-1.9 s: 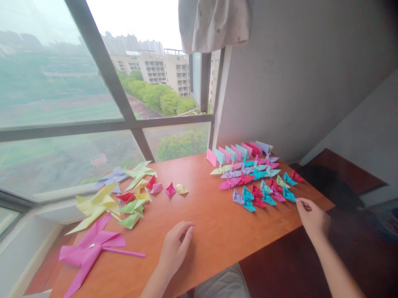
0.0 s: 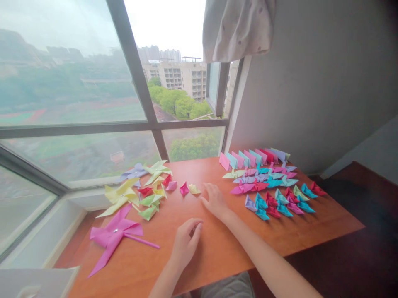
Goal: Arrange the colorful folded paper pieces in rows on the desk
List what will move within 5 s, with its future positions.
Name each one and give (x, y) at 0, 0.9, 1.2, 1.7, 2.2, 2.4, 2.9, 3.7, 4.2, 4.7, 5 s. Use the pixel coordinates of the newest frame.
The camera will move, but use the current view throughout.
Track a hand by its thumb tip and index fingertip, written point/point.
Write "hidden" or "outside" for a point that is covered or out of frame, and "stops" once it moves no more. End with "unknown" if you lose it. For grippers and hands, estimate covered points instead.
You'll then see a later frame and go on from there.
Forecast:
pale yellow paper boat: (194, 190) (212, 217) (211, 220) (208, 224) (289, 194) (320, 200) (313, 202) stops
magenta paper boat: (184, 190) (184, 190) (184, 190) (184, 190) (184, 190) (184, 190) (184, 190) (184, 190) (184, 189) (191, 196) (209, 220)
left hand: (201, 225)/(205, 225) (200, 227)/(202, 216) (201, 228)/(205, 228) (201, 225)/(203, 227) (202, 225)/(204, 224) (202, 225)/(204, 224) (201, 225)/(203, 224) (200, 223)/(202, 223) (183, 197)/(185, 193) (185, 201)/(189, 200) (198, 221)/(204, 221)
right hand: (203, 198)/(201, 188) (215, 211)/(212, 217) (214, 212)/(210, 223) (218, 226)/(215, 227) (300, 205)/(300, 203) (330, 208)/(330, 207) (322, 209)/(322, 208) (299, 207)/(297, 203) (234, 228)/(229, 225) (234, 225)/(230, 223) (228, 227)/(224, 223)

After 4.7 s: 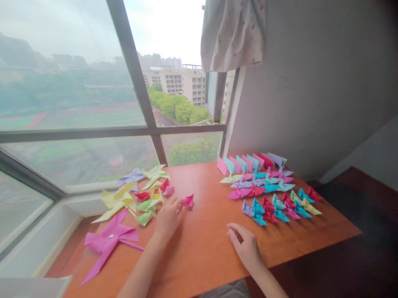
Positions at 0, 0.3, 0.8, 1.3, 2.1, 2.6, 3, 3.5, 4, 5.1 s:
magenta paper boat: (188, 201) (205, 226) (211, 244) (297, 204) (320, 206) stops
light green paper boat: (145, 219) (145, 219) (145, 219) (145, 219) (145, 219) (145, 219) (145, 219) (145, 219) (145, 219) (212, 253)
left hand: (182, 206)/(186, 205) (195, 227)/(201, 227) (202, 242)/(209, 243) (196, 237)/(202, 239) (196, 236)/(200, 237) (196, 236)/(201, 237) (196, 237)/(201, 238) (168, 226)/(172, 222) unknown
right hand: (231, 231)/(227, 229) (225, 233)/(221, 228) (222, 242)/(216, 244) (307, 214)/(304, 211) (329, 213)/(328, 210) (331, 212)/(330, 209) (310, 205)/(309, 200) (233, 229)/(228, 226) (229, 233)/(224, 230) (220, 253)/(217, 251)

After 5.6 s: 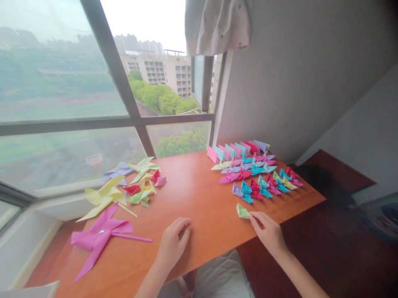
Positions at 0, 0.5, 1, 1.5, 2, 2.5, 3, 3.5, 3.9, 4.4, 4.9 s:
light green paper boat: (136, 199) (136, 199) (136, 199) (136, 199) (136, 199) (136, 199) (144, 199) (153, 200) (198, 232) (205, 226) (266, 204)
left hand: (187, 228)/(192, 226) (188, 228)/(192, 227) (188, 227)/(193, 228) (189, 229)/(194, 230) (190, 231)/(195, 231) (185, 227)/(192, 224) (143, 201)/(143, 195) (150, 202)/(152, 199) (190, 226)/(195, 226) stops
right hand: (251, 218)/(248, 217) (257, 216)/(254, 213) (256, 217)/(254, 216) (251, 217)/(253, 210) (253, 215)/(254, 208) (241, 220)/(238, 212) (223, 220)/(218, 214) (223, 220)/(218, 214) (213, 227)/(208, 221) (215, 227)/(212, 227) (273, 212)/(275, 211)

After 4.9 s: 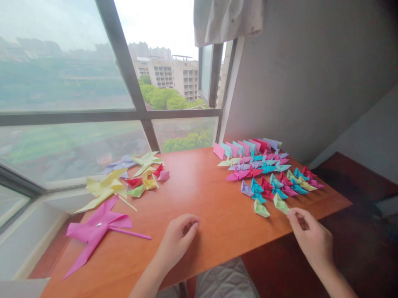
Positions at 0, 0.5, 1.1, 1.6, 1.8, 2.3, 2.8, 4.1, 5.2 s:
light green paper boat: (281, 204) (272, 206) stops
light green paper boat: (137, 191) (137, 191) (137, 191) (137, 191) (137, 191) (137, 191) (137, 191) (146, 194) (215, 226)
left hand: (197, 225)/(201, 227) (196, 225)/(201, 227) (197, 225)/(201, 227) (196, 225)/(201, 227) (197, 225)/(202, 227) (197, 225)/(201, 226) (197, 225)/(201, 226) (139, 200)/(142, 198) (198, 228)/(205, 221)
right hand: (290, 214)/(291, 213) (278, 214)/(280, 212) (278, 214)/(280, 209) (269, 219)/(265, 214) (271, 220)/(266, 216) (270, 219)/(266, 215) (265, 224)/(260, 217) (227, 223)/(222, 219) (228, 226)/(224, 227)

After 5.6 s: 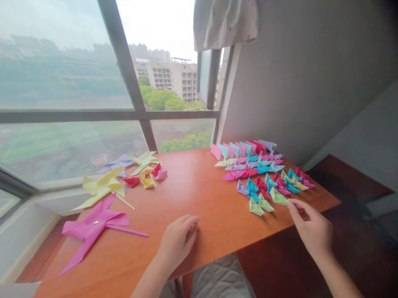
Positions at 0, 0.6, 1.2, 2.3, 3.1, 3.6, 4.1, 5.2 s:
yellow paper boat: (148, 182) (148, 182) (148, 182) (150, 183) (150, 181) (198, 203) (201, 206) (247, 198)
left hand: (195, 228)/(201, 225) (194, 229)/(200, 227) (193, 229)/(200, 227) (154, 185)/(151, 187) (145, 187)/(146, 185) (186, 205)/(191, 207) (190, 210)/(196, 208) (189, 211)/(195, 209)
right hand: (290, 206)/(289, 203) (282, 208)/(283, 206) (281, 208)/(282, 206) (218, 215)/(212, 215) (218, 215)/(213, 214) (219, 211)/(214, 209) (218, 212)/(213, 209) (261, 209)/(258, 207)

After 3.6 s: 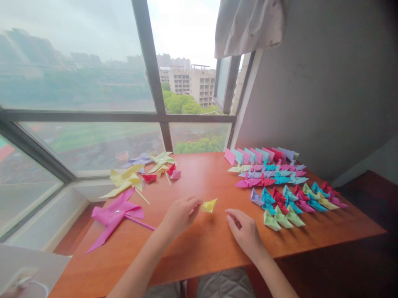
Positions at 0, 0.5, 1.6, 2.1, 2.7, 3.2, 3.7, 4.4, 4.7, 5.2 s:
yellow paper boat: (209, 205) (211, 210) (261, 208) (312, 219) (308, 216) stops
yellow paper boat: (161, 171) (161, 171) (161, 171) (161, 171) (161, 171) (161, 171) (168, 170) (177, 169) (208, 211) (220, 230)
left hand: (197, 206)/(201, 209) (201, 211)/(206, 211) (199, 212)/(205, 211) (200, 213)/(206, 212) (200, 213)/(205, 212) (183, 195)/(186, 192) (162, 169)/(161, 167) (174, 169)/(176, 167) (205, 205)/(207, 208) (207, 225)/(209, 227)
right hand: (230, 217)/(225, 215) (229, 218)/(224, 215) (277, 222)/(273, 219) (327, 233)/(325, 228) (321, 227)/(321, 220) (250, 218)/(245, 211) (229, 223)/(222, 217) (229, 221)/(223, 217) (229, 224)/(223, 217) (234, 233)/(229, 233)

